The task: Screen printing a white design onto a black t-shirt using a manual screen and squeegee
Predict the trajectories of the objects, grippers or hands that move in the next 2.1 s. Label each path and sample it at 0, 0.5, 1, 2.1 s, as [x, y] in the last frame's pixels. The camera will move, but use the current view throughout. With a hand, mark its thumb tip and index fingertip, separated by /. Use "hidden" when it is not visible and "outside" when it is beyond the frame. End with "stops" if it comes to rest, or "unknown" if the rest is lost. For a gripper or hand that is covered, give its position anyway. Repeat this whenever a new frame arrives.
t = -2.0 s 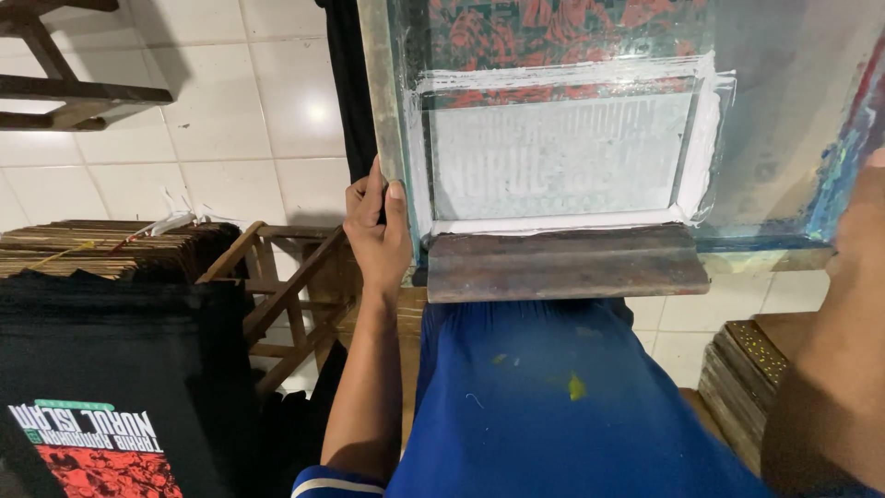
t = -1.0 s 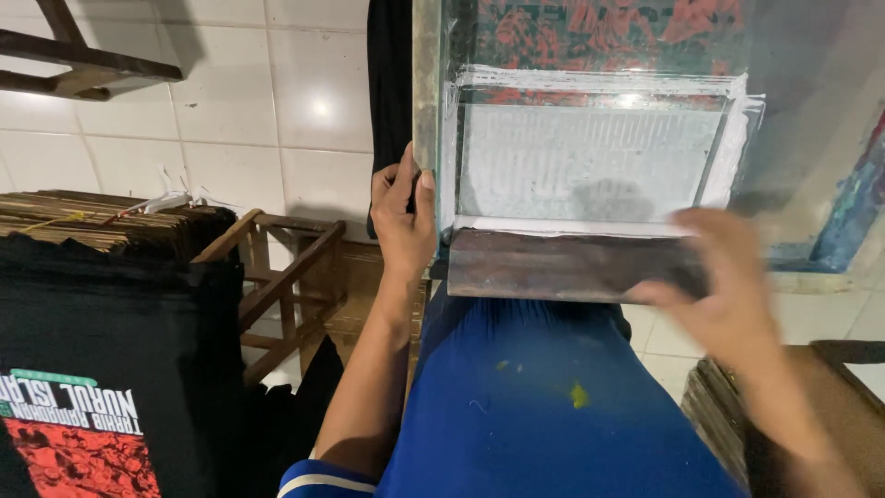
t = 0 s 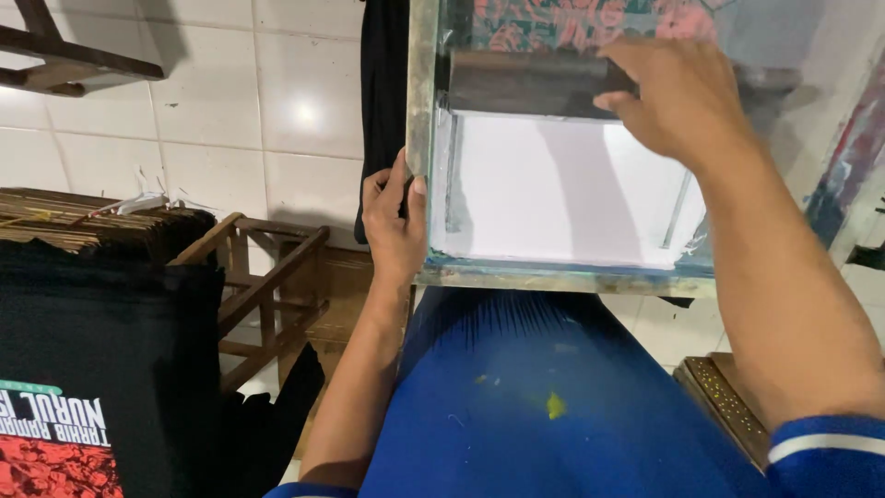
screen printing frame: [650, 111] [655, 93] [637, 102] [661, 116]
wooden squeegee: [615, 80] [619, 112] [599, 208] [571, 275]
right hand: [607, 106]/[605, 65] [606, 129]/[592, 112] [588, 219]/[576, 198] [741, 248]/[789, 211]

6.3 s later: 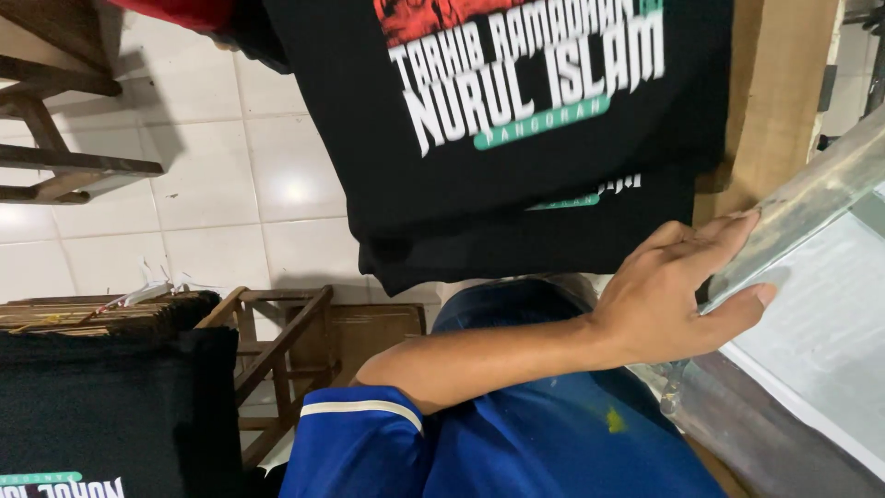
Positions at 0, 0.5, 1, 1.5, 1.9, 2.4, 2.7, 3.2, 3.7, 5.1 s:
screen printing frame: [823, 304] [747, 233] [602, 138] [598, 136] [595, 138] [596, 145] [594, 144] [597, 145] [598, 147] [598, 138]
wooden squeegee: [761, 436] [719, 394] [565, 281] stops
left hand: [762, 296]/[750, 212] [596, 250]/[582, 199] [404, 222]/[386, 195] [407, 219]/[389, 193] [410, 219]/[388, 192] [409, 217]/[389, 191] [411, 214]/[391, 187] [412, 211]/[390, 186] [408, 215]/[384, 190] [405, 215]/[390, 188]

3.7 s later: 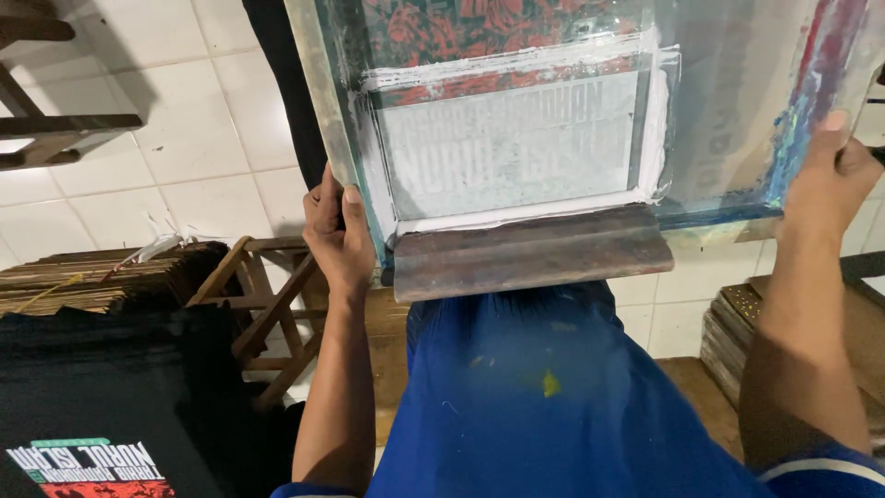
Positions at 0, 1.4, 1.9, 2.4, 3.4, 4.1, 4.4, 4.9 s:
screen printing frame: [574, 97] [563, 94] [564, 93] [559, 101] [554, 80] [554, 53] [545, 66] [539, 79]
wooden squeegee: [532, 255] [532, 255] [532, 255] [532, 255] [539, 168] [532, 79] [535, 222] [535, 139]

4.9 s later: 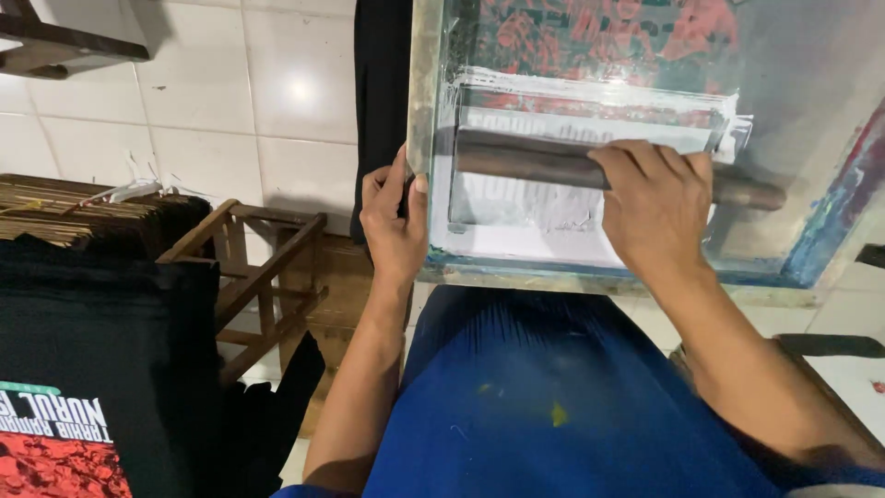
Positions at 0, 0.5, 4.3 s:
screen printing frame: [650, 118] [662, 138] [854, 432]
wooden squeegee: [615, 172] [587, 281] outside
left hand: [416, 181]/[399, 148] [415, 186]/[401, 151] [747, 394]/[780, 298]
right hand: [606, 175]/[595, 160] [575, 288]/[566, 271] unknown

